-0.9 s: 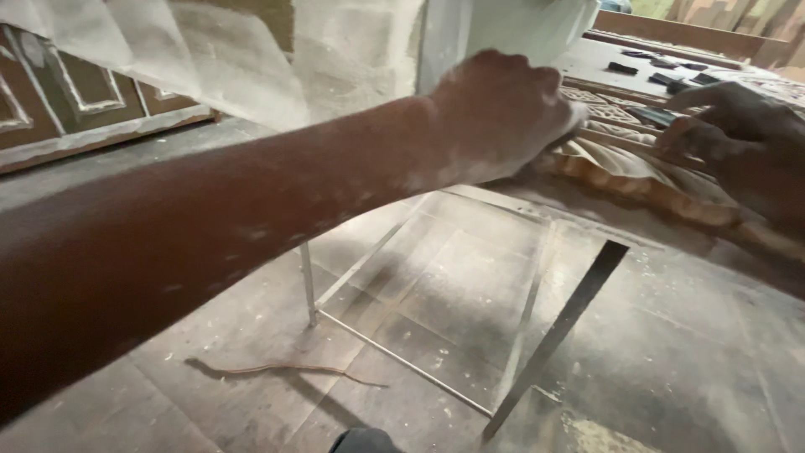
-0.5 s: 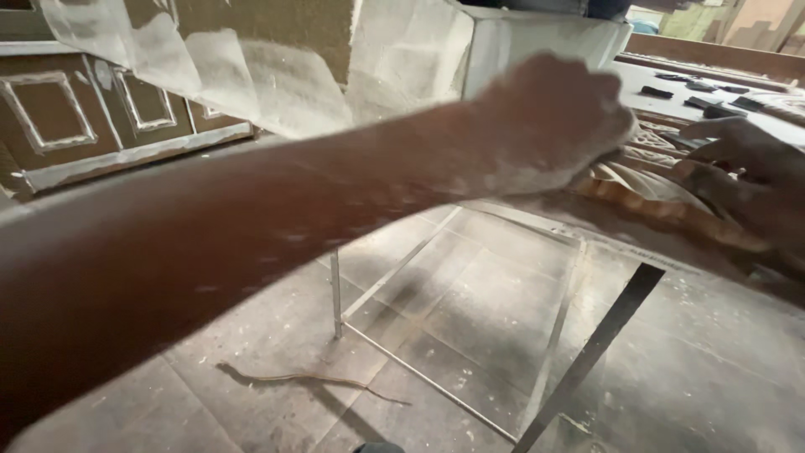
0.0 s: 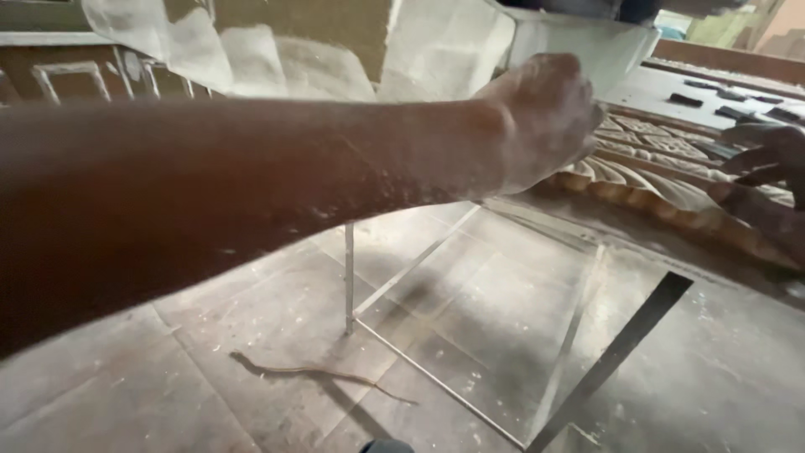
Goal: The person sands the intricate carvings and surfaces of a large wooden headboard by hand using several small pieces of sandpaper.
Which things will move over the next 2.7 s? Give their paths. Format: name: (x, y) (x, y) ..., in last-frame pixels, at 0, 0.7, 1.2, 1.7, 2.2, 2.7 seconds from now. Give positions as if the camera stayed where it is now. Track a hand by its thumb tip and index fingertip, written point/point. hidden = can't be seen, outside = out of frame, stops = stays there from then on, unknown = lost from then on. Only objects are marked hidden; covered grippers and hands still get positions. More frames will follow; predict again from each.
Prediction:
dark grey folded sandpaper piece: hidden (677, 163) (647, 188) (648, 187) (624, 175) (639, 162)
left hand: (529, 146)/(535, 129) (585, 134)/(620, 92) (582, 242)/(593, 233) (589, 247)/(595, 237) (566, 216)/(575, 216) (566, 207)/(573, 202)
right hand: (711, 186)/(737, 135) (649, 80)/(646, 81) (625, 222)/(683, 195) (624, 220)/(664, 194) (597, 197)/(620, 180) (628, 194)/(648, 178)

